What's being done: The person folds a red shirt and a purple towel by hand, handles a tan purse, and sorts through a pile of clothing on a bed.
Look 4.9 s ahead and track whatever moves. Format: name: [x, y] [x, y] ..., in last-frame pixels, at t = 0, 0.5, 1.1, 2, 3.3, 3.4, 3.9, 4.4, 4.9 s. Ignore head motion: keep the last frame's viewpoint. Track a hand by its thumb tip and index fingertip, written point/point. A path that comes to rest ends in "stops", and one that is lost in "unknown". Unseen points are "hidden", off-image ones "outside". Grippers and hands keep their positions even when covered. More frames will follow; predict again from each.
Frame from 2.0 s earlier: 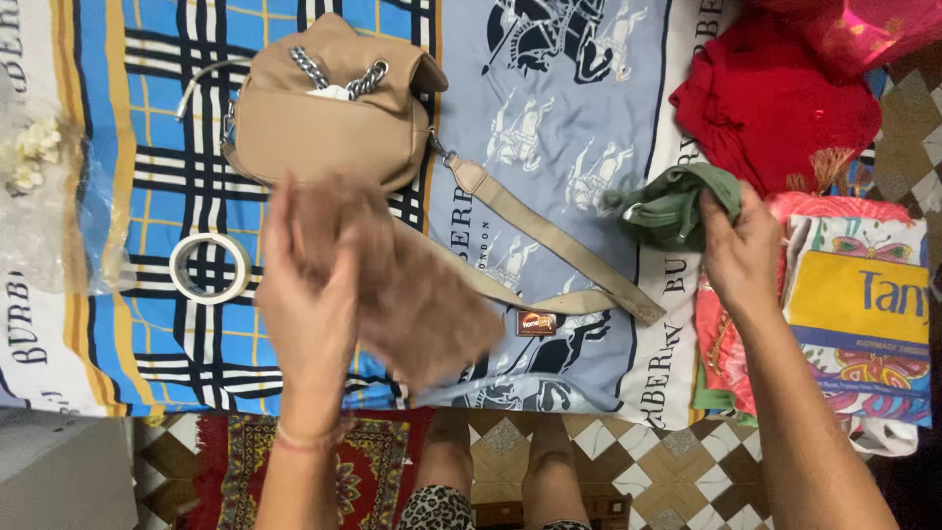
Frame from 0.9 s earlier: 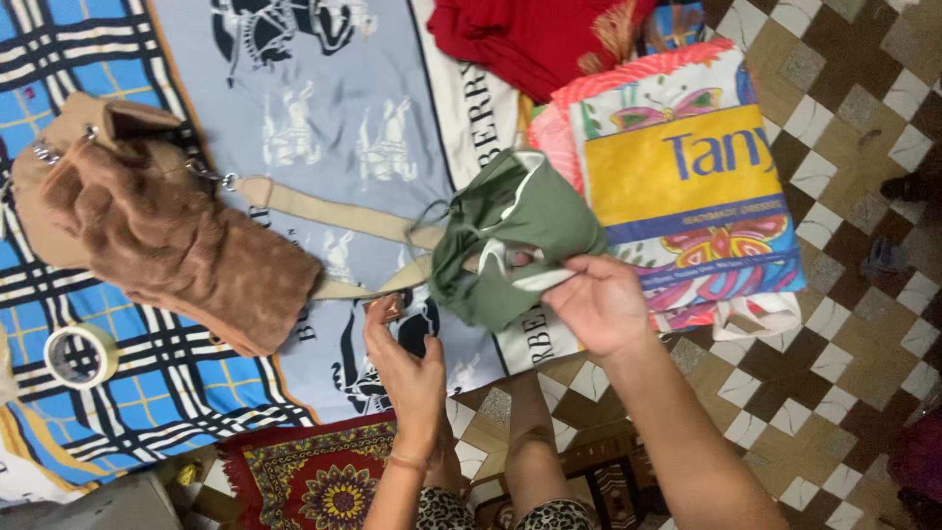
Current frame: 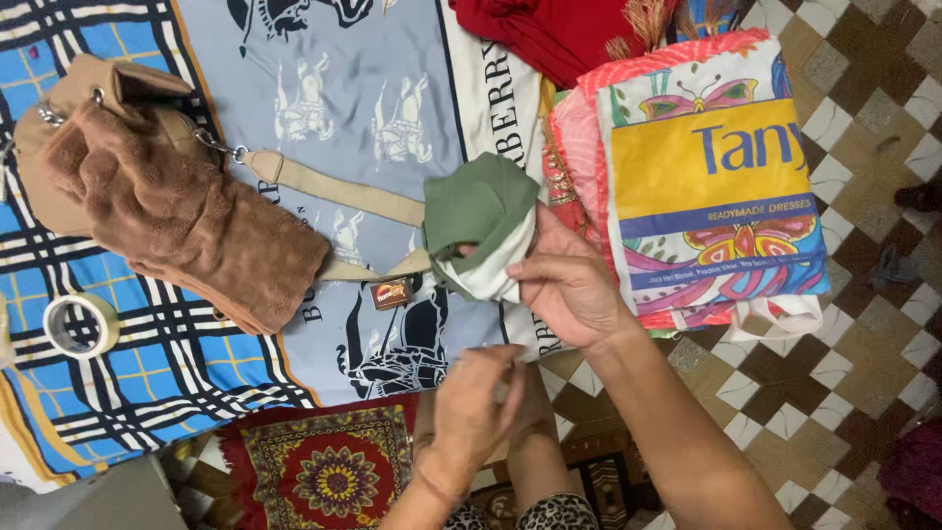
brown fuzzy towel: [184, 213] [184, 213] [184, 213] [184, 213] [184, 213] [184, 213] [174, 192] [257, 155] [395, 233]
green garment with white lining: [480, 225] [497, 270] [419, 267] [410, 321] [785, 177] [770, 170] [705, 164] [664, 182] [664, 182]
left hand: [519, 363]/[515, 345] [467, 295]/[472, 294] [375, 288]/[304, 253] [301, 218]/[294, 190] [691, 289]/[736, 261] [674, 313]/[721, 285] [299, 273]/[242, 269] [344, 226]/[293, 226] [452, 270]/[445, 236]
right hand: [516, 272]/[499, 184] [486, 355]/[468, 326] [567, 285]/[565, 259] [571, 412]/[534, 386] [848, 253]/outside [756, 211]/[842, 149] [651, 152]/[713, 100] [395, 215]/[406, 203] [513, 201]/[499, 175]

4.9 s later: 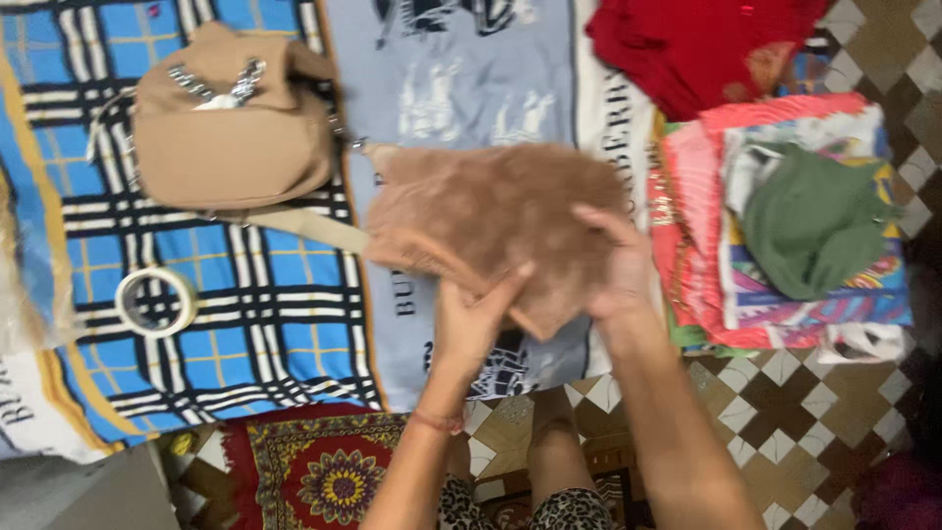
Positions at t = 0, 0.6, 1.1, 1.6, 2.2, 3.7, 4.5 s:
brown fuzzy towel: [500, 228] [788, 213] [751, 196] [833, 206] stops
small matchbox: [483, 274] [483, 274] [483, 274] [483, 274] [401, 315] outside outside
left hand: [526, 271]/[512, 240] [715, 311]/[657, 243] [569, 312]/[537, 271] [458, 311]/[428, 279] [381, 311]/[391, 287] outside outside
right hand: [581, 211]/[563, 187] [867, 273]/outside [689, 181]/[735, 135] [487, 286]/[525, 245] [407, 337]/[436, 279] outside outside

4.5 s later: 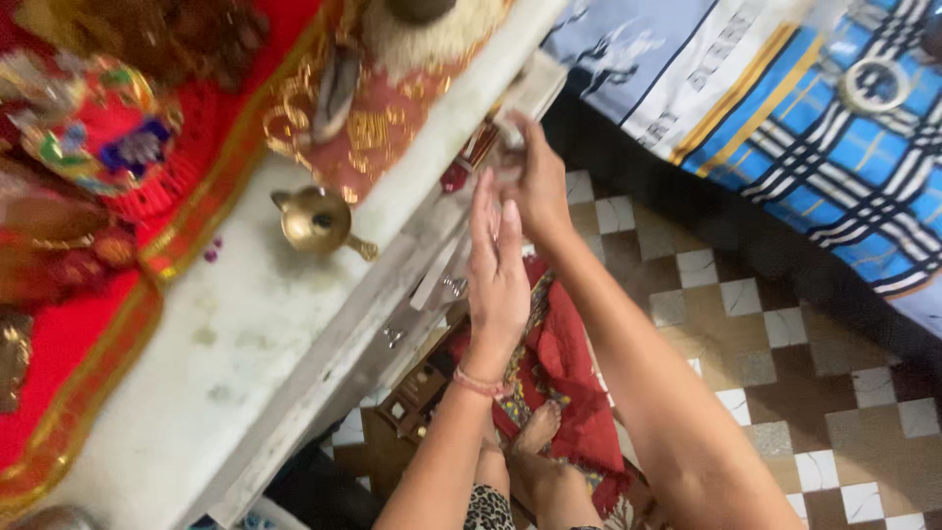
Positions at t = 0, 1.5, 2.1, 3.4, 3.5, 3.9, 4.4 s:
tan purse with strap: outside outside [905, 134] [897, 145] [909, 138] [908, 139] [925, 137]
grey charging cable: [864, 38] [864, 38] [864, 38] [892, 123] [901, 115] outside outside
left hand: [508, 211]/[485, 173] [820, 206]/[806, 189] [821, 123]/[784, 100] [821, 128]/[811, 130] [833, 124]/[824, 124] outside outside
right hand: [492, 172]/[511, 112] [873, 247]/[874, 242] [900, 199]/[936, 194] [875, 265]/[850, 245] [882, 233]/[871, 222] [903, 162]/[903, 153] [869, 178]/[901, 148]

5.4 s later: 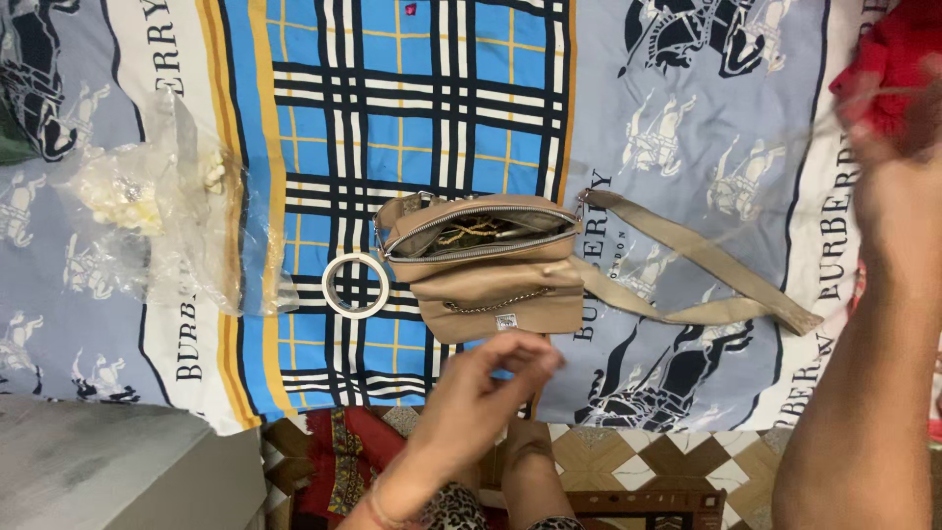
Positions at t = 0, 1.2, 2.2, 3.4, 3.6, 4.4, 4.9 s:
tan purse with strap: [480, 262] [488, 295] [489, 262] [487, 266] [488, 272] [492, 252] [444, 276]
grey charging cable: [832, 132] [721, 112] stops
left hand: [549, 366]/[554, 358] [413, 245]/[428, 246] [438, 279]/[394, 253] [437, 292]/[399, 255] [438, 291]/[403, 248] [471, 266]/[454, 259] [409, 300]/[384, 281]
right hand: [855, 139]/[885, 98] [547, 401]/[526, 391] [500, 237]/[509, 223] [495, 252]/[492, 233] [501, 263]/[494, 240] [626, 314]/[657, 227] [757, 285]/[773, 267]

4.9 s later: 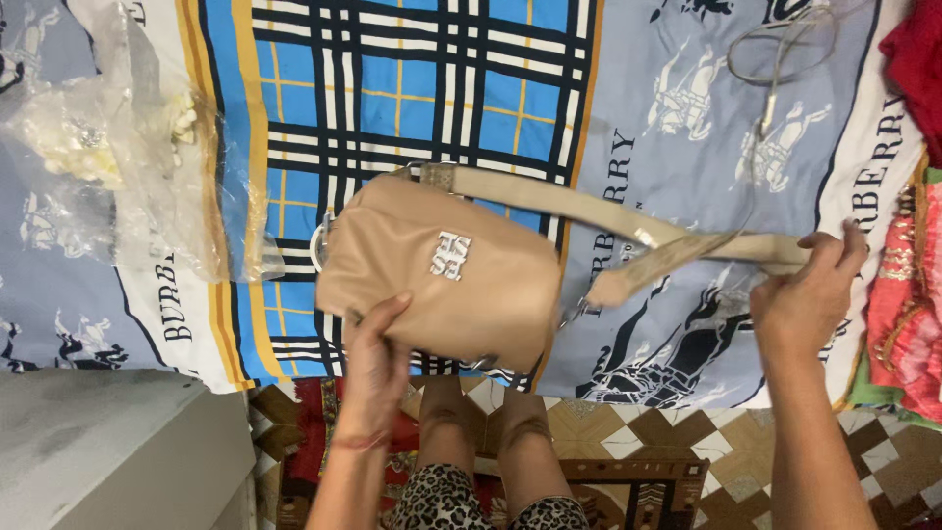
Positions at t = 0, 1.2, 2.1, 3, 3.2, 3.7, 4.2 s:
tan purse with strap: [439, 272] [545, 264] [583, 280] stops
grey charging cable: [777, 62] outside hidden hidden outside outside outside
left hand: [401, 299]/[374, 278] [534, 253]/[503, 199] outside unknown
right hand: [779, 277]/[798, 258] outside unknown

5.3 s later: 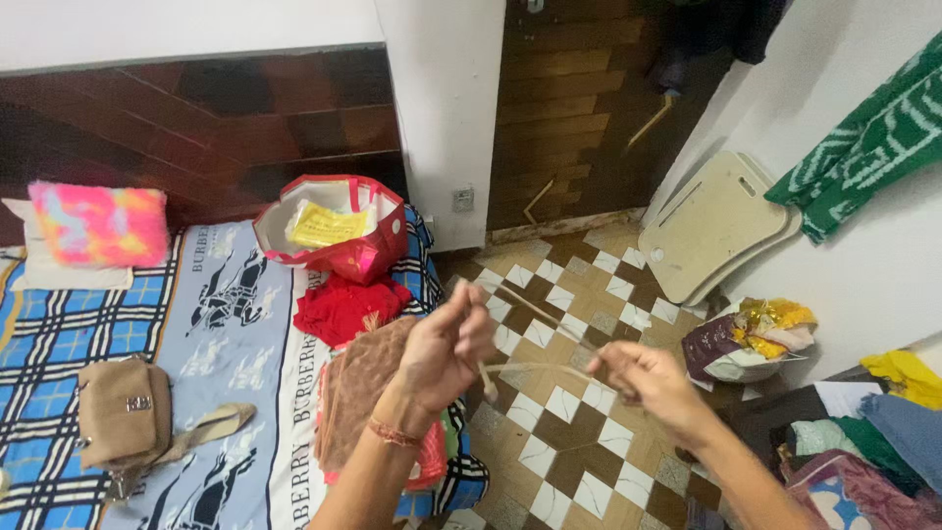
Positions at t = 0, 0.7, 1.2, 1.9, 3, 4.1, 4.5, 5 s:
grey charging cable: [542, 353] [442, 378] [385, 378] [375, 317] [448, 338] [554, 400] [569, 402] [580, 363]
left hand: [457, 284]/[475, 302] [422, 281]/[436, 260] [368, 291]/[381, 264] [321, 249]/[365, 244] [435, 268]/[453, 256] [555, 364]/[549, 423] [581, 349]/[575, 363] [581, 347]/[566, 343]
right hand: [607, 349]/[592, 379] [459, 437]/[459, 424] [412, 441]/[413, 425] [401, 320]/[386, 319] [480, 397]/[487, 395] [566, 408]/[559, 388] [581, 381]/[568, 380] [590, 346]/[573, 351]

